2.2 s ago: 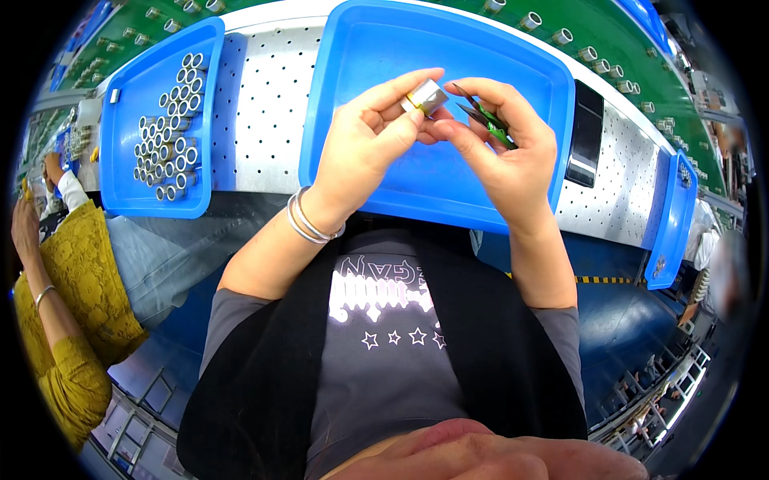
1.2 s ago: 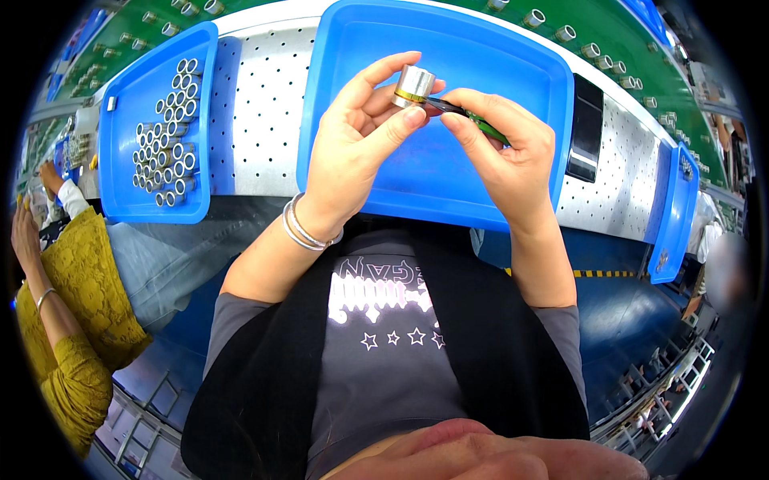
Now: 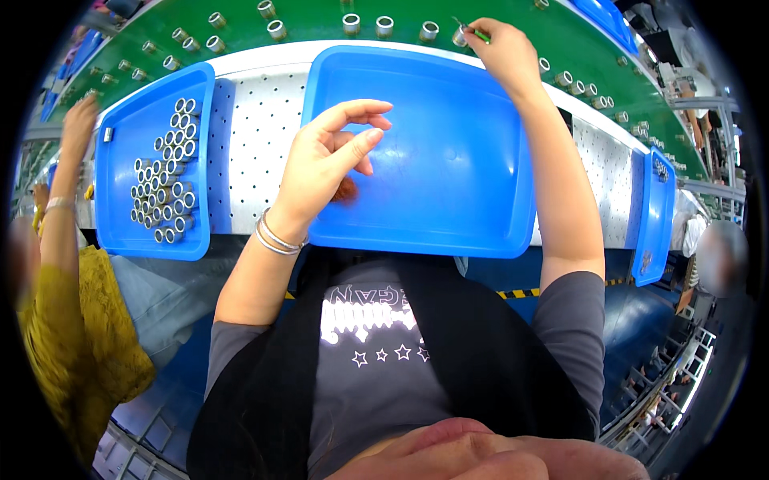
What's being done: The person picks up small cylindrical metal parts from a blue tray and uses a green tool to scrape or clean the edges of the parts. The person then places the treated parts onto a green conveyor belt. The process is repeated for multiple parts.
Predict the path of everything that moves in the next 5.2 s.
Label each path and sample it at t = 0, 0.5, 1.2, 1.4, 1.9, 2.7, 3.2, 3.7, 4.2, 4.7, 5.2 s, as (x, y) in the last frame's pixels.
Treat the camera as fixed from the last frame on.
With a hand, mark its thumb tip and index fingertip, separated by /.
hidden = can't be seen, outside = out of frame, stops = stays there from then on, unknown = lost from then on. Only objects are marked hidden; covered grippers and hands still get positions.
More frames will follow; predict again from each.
green-handled thread snips: (476, 32) outside (475, 141) (481, 185) (505, 198) (518, 203) (492, 176) (534, 137) (585, 179) (590, 188) (481, 167)
metal cylinder with yellow band: (460, 37) (468, 39) (478, 41) (478, 41) (478, 41) (478, 41) hidden hidden hidden hidden hidden
metal cylinder with yellow band: hidden outside (426, 136) (431, 175) (431, 171) (430, 154) (451, 190) (448, 181) (428, 154) (430, 159) (416, 142)
left hand: (378, 136)/(384, 110) (356, 123)/(367, 125) (395, 155)/(397, 123) (420, 191)/(426, 145) (426, 190)/(427, 142) (425, 168)/(421, 127) (442, 199)/(445, 142) (444, 199)/(441, 146) (422, 169)/(423, 129) (430, 179)/(430, 134) (414, 159)/(412, 118)
right hand: (468, 35)/(471, 32) outside (446, 149)/(435, 133) (453, 184)/(448, 166) (460, 199)/(463, 195) (476, 199)/(478, 195) (472, 180)/(467, 165) (499, 137)/(490, 140) (557, 169)/(543, 164) (563, 170)/(533, 139) (451, 171)/(454, 141)

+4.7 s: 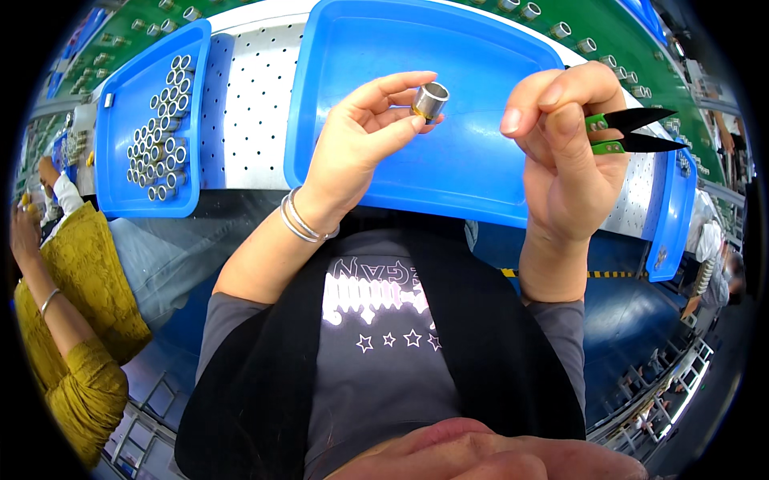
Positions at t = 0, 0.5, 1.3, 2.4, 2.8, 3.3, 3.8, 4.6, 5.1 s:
green-handled thread snips: (619, 132) (487, 112) (456, 105) (468, 117) (469, 111) (485, 119) (477, 117) (530, 109) (465, 120)
metal cylinder with yellow band: (429, 102) (415, 84) (420, 100) (412, 86) (414, 86) (417, 89) (421, 93) (420, 97) (412, 91)
left hand: (428, 123)/(430, 77) (409, 100)/(412, 59) (414, 113)/(418, 69) (414, 108)/(406, 61) (400, 95)/(408, 61) (401, 95)/(411, 64) (424, 119)/(422, 69) (415, 110)/(424, 71) (418, 114)/(410, 62)
right hand: (584, 104)/(545, 67) (452, 114)/(456, 82) (442, 108)/(430, 79) (445, 113)/(447, 100) (435, 116)/(443, 96) (455, 113)/(462, 96) (453, 105)/(461, 97) (497, 95)/(509, 75) (447, 118)/(448, 103)

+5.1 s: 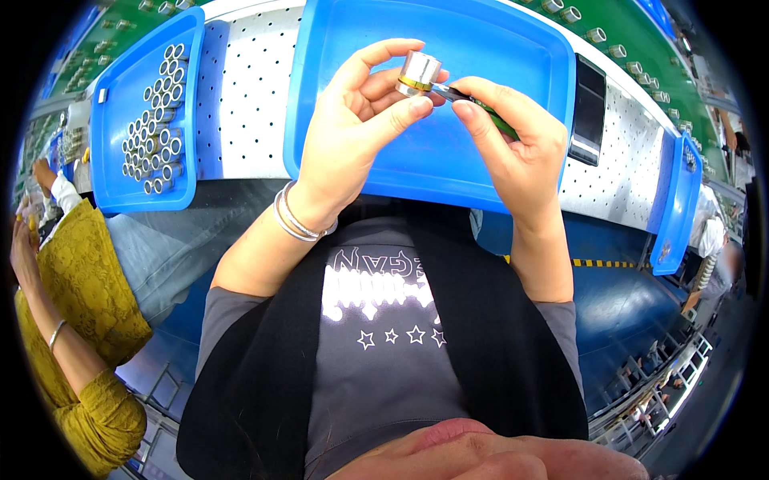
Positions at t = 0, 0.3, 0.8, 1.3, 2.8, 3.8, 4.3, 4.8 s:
green-handled thread snips: (477, 107) (478, 110) (503, 108) (498, 84) outside outside outside (485, 1)
metal cylinder with yellow band: (418, 74) (421, 78) (427, 81) (445, 98) outside stops
left hand: (426, 100)/(417, 44) (431, 105)/(421, 46) (435, 108)/(430, 53) (426, 98)/(444, 72) (415, 2)/outside (431, 71)/(445, 54) stops
right hand: (458, 105)/(458, 88) (458, 106)/(459, 91) (468, 101)/(470, 85) (458, 85)/(457, 88) outside (461, 1)/outside (461, 1)/outside (465, 3)/outside

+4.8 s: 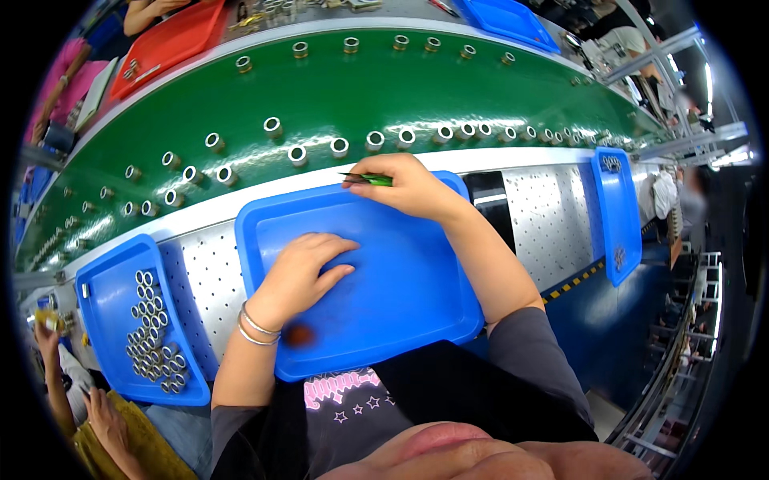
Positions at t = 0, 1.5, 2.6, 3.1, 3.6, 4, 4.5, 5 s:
green-handled thread snips: (371, 179) (387, 171) (328, 122) (343, 140) (380, 197) (351, 223) (369, 195) (364, 195)
metal cylinder with yellow band: (272, 126) (272, 126) (272, 126) (300, 170) (310, 213) (312, 227) (297, 206) (304, 202)
left hand: (348, 270)/(354, 248) (359, 267)/(360, 246) (332, 238)/(331, 227) (291, 210)/(278, 172) (324, 231)/(310, 190) (330, 235)/(319, 199) (296, 218)/(299, 175) (302, 216)/(294, 173)
right hand: (355, 192)/(350, 184) (369, 181)/(363, 176) (313, 130)/(313, 123) (316, 156)/(316, 159) (341, 200)/(333, 184) (325, 230)/(318, 220) (329, 209)/(329, 205) (328, 209)/(324, 191)

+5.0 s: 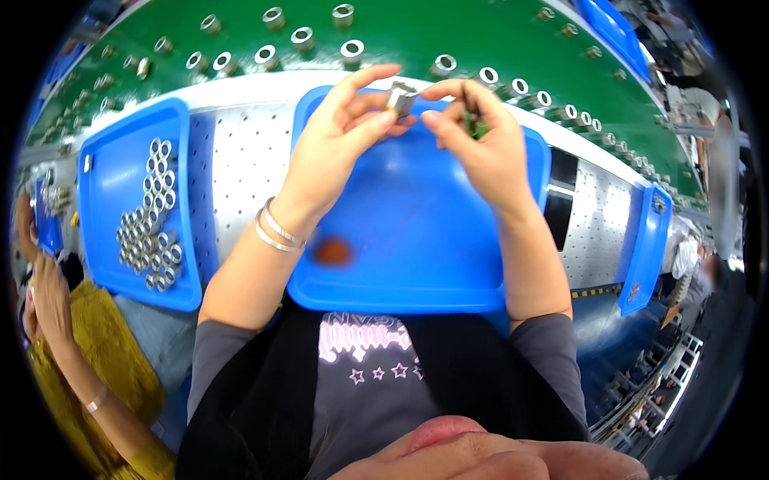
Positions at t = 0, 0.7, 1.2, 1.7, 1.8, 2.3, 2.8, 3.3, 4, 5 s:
green-handled thread snips: (472, 118) (504, 114) (493, 133) (515, 107) (498, 106) (460, 132) (459, 137) (514, 83) (547, 121) (445, 119)
metal cylinder with yellow band: (400, 101) (401, 107) (406, 115) (397, 98) (393, 95) (395, 104) (412, 125) (417, 121) (412, 126) (393, 97)
left hand: (392, 114)/(393, 68) (397, 120)/(403, 83) (401, 132)/(410, 90) (391, 111)/(398, 77) (383, 104)/(390, 74) (393, 120)/(398, 80) (406, 149)/(411, 90) (408, 142)/(420, 97) (401, 141)/(415, 97) (392, 113)/(389, 71)
right hand: (425, 118)/(426, 98) (449, 105)/(452, 102) (435, 127)/(436, 121) (461, 96)/(454, 84) (455, 95)/(451, 82) (422, 135)/(416, 102) (434, 128)/(436, 115) (480, 77)/(476, 86) (513, 110)/(495, 102) (426, 119)/(427, 105)

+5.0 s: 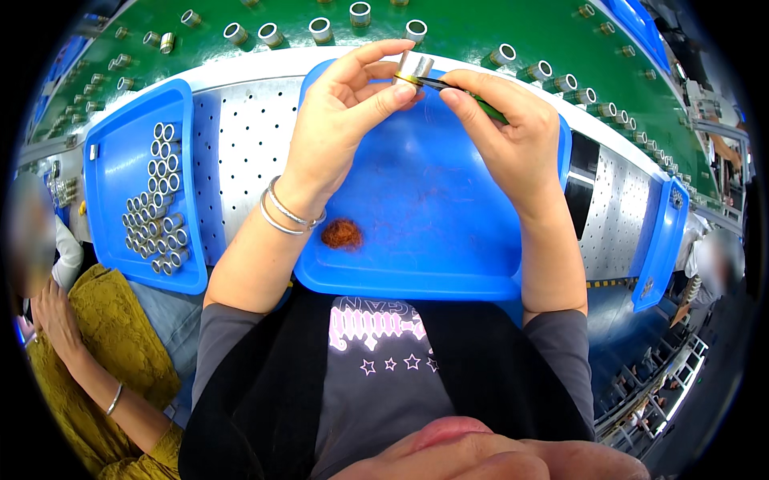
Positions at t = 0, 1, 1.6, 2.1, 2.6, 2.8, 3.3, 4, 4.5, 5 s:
green-handled thread snips: (469, 97) (481, 97) (481, 102) (487, 110) (500, 103) (501, 103) (513, 90) (467, 99) (489, 99) (560, 67)
metal cylinder with yellow band: (412, 71) (414, 72) (412, 78) (415, 84) (420, 85) (419, 85) (420, 86) (409, 71) (411, 74) (528, 54)
left hand: (411, 88)/(407, 45) (409, 88)/(413, 51) (415, 97)/(417, 50) (414, 99)/(426, 58) (418, 100)/(430, 59) (417, 99)/(430, 60) (416, 96)/(427, 58) (418, 98)/(408, 44) (420, 105)/(412, 51) (441, 141)/(455, 100)
right hand: (448, 96)/(449, 81) (448, 99)/(457, 84) (449, 97)/(455, 79) (456, 100)/(460, 81) (469, 88)/(474, 78) (474, 98)/(476, 79) (481, 81)/(492, 60) (447, 101)/(447, 82) (454, 101)/(457, 77) (537, 59)/(540, 54)

